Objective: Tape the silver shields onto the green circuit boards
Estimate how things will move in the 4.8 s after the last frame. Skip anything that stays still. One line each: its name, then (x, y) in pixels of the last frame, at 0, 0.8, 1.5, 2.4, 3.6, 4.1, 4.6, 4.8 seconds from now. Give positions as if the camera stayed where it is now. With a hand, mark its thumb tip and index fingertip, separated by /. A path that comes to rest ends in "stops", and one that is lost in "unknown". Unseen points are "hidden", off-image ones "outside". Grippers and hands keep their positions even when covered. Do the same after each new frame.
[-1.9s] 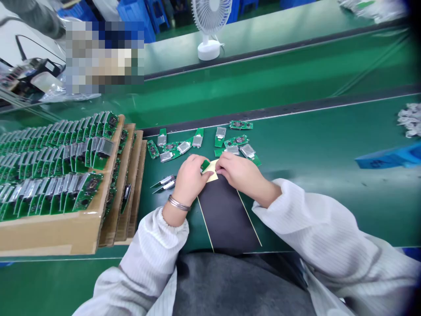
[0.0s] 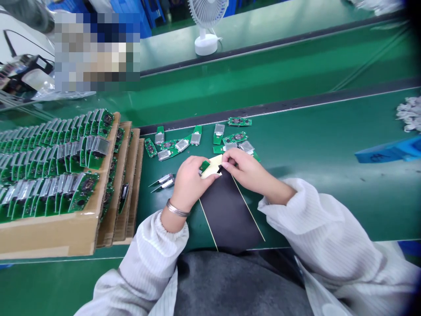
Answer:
small green circuit board with silver shield: (205, 166) (196, 164) (210, 162) (213, 171) (207, 168) (195, 168) (207, 167) (209, 166)
small black tape strip: (221, 168) (223, 158) (225, 148) hidden (220, 162) (216, 167) (223, 160) (216, 170)
left hand: (214, 175)/(209, 165) (204, 168)/(206, 160) (212, 169)/(207, 155) (209, 163)/(213, 162) (207, 162)/(205, 155) (211, 168)/(196, 155) (205, 164)/(203, 154) (209, 165)/(204, 151)
right hand: (223, 162)/(225, 166) (229, 155)/(229, 159) (216, 167)/(229, 150) (222, 170)/(215, 172) (223, 160)/(225, 161) (218, 166)/(216, 161) (228, 159)/(230, 163) (218, 170)/(223, 172)

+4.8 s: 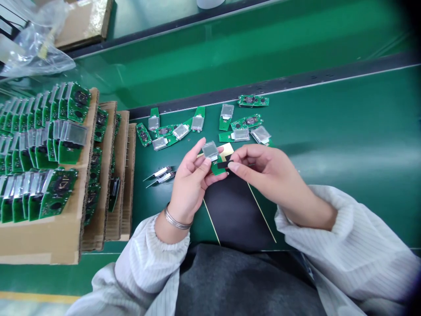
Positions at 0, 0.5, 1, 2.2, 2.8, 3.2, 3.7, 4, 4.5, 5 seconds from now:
small green circuit board with silver shield: (214, 158) (217, 159) (216, 159) (216, 158) (216, 158) (215, 158) (215, 158) (214, 157) (205, 153) (216, 160)
left hand: (214, 157)/(207, 139) (217, 166)/(210, 139) (218, 163)/(208, 139) (221, 163)/(210, 138) (222, 162)/(210, 137) (222, 163)/(209, 136) (220, 170)/(208, 138) (217, 170)/(212, 138) (209, 162)/(198, 130) (218, 165)/(210, 138)
right hand: (226, 164)/(232, 167) (225, 163)/(225, 167) (226, 163)/(225, 167) (226, 163)/(227, 168) (226, 162)/(227, 169) (225, 162)/(227, 170) (225, 164)/(225, 168) (226, 169)/(218, 163) (230, 164)/(220, 148) (217, 167)/(219, 164)

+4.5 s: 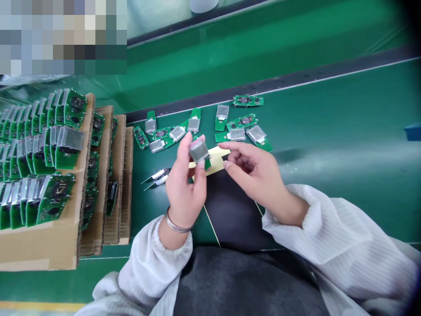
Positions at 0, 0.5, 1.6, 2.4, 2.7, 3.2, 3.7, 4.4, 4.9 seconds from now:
small green circuit board with silver shield: (201, 154) (212, 161) stops
left hand: (204, 163)/(193, 132) (214, 165)/(206, 139) (216, 165)/(210, 137) (217, 166)/(211, 137) (214, 165)/(209, 137) (213, 165)/(207, 138) (210, 160)/(207, 137) (213, 165)/(207, 137) (211, 164)/(206, 137)
right hand: (226, 165)/(216, 148) (214, 167)/(216, 165) (212, 171)/(218, 168) (215, 171)/(220, 167) (216, 168)/(220, 165) (213, 167)/(216, 162) stops

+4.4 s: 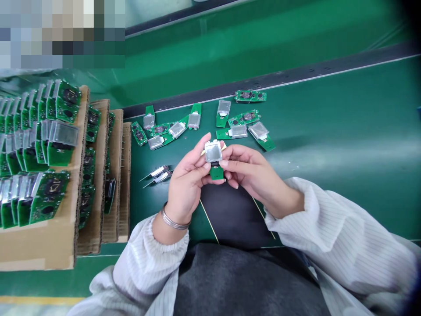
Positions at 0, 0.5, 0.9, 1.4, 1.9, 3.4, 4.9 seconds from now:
right hand: (218, 164)/(222, 161) (217, 162)/(219, 161) (212, 168)/(220, 163) (215, 162)/(218, 159) (215, 166)/(217, 161) (208, 171)/(214, 164) (215, 167)/(218, 165)

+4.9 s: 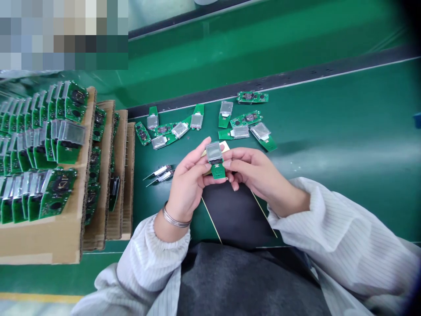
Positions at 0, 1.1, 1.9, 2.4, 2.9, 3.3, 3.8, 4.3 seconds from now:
small green circuit board with silver shield: (216, 160) (216, 160) (218, 161) (215, 163) (150, 171) (182, 185) (181, 182) (163, 193)
left hand: (212, 164)/(209, 137) (215, 163)/(209, 135) (218, 164)/(211, 136) (219, 168)/(213, 136) (152, 174)/(154, 151) (180, 191)/(184, 180) (177, 189)/(180, 178) (101, 255)/(92, 246)
right hand: (218, 167)/(220, 165) (218, 165)/(219, 165) (215, 168)/(222, 168) (214, 169)/(217, 170) (215, 171)/(213, 169) (212, 173)/(213, 171) (213, 177)/(211, 178) (214, 179)/(211, 181)

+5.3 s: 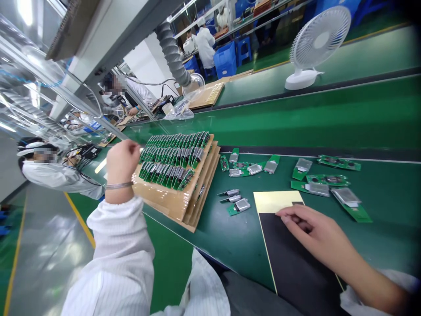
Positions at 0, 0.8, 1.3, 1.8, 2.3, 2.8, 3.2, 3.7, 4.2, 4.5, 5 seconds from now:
wide green circuit board with large silver shield: hidden hidden (238, 199) (298, 201) (307, 215) (308, 215) (314, 217) (314, 218) (311, 218) (309, 217) (294, 206)
left hand: (142, 151)/(143, 151) (137, 159)/(131, 158) (229, 208)/(233, 212) (281, 188)/(288, 179) (292, 219)/(294, 216) (298, 224)/(297, 220) (306, 228)/(301, 225) (308, 228)/(302, 227) (299, 224)/(302, 218) (292, 219)/(298, 215) (295, 216)/(292, 194)
right hand: (282, 218)/(276, 219) (281, 219)/(275, 220) (295, 215)/(282, 208) (293, 221)/(301, 191) (317, 207)/(303, 193) (314, 206)/(300, 194) (320, 205)/(309, 194) (321, 206)/(310, 195) (320, 206)/(306, 196) (322, 207)/(309, 196) (308, 211)/(310, 201)

